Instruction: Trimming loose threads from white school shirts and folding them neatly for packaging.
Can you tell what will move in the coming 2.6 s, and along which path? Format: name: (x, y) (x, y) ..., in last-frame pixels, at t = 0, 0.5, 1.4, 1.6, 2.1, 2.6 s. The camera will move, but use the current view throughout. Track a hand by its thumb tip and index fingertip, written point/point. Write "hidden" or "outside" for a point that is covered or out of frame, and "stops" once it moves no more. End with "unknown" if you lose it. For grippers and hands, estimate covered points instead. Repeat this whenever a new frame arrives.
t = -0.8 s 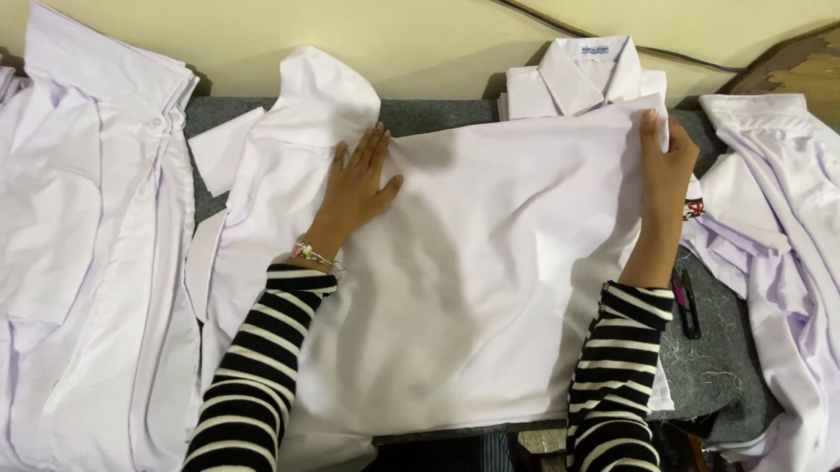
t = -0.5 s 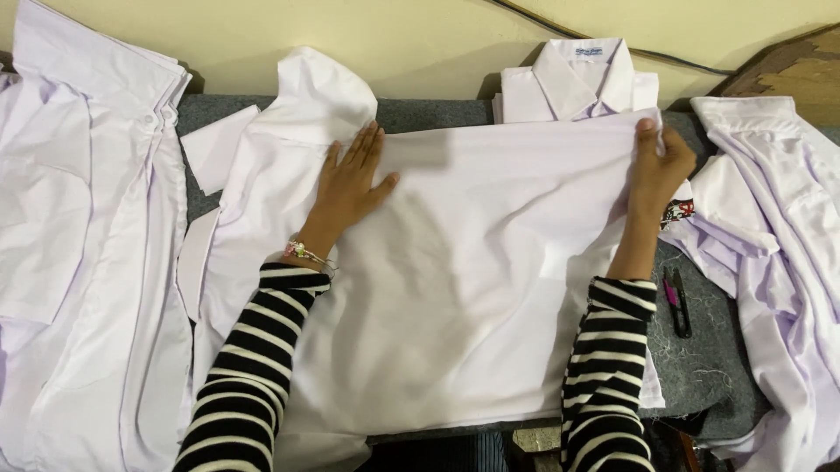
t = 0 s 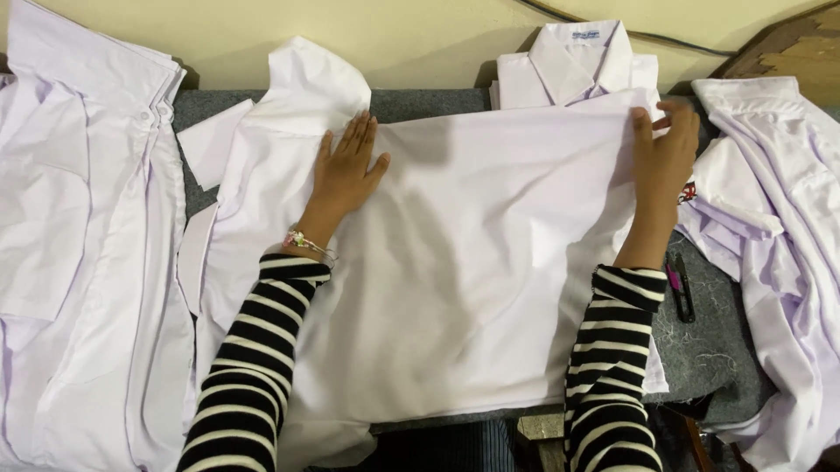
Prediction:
left hand: (387, 154)/(373, 117) (382, 153)/(373, 117) (458, 235)/(466, 193) (458, 240)/(463, 193) (457, 240)/(462, 194) (458, 230)/(459, 192)
right hand: (639, 109)/(659, 108) (641, 123)/(657, 156) (629, 300)/(639, 297) (630, 319)/(654, 336) (641, 334)/(656, 354) (477, 268)/(472, 247)

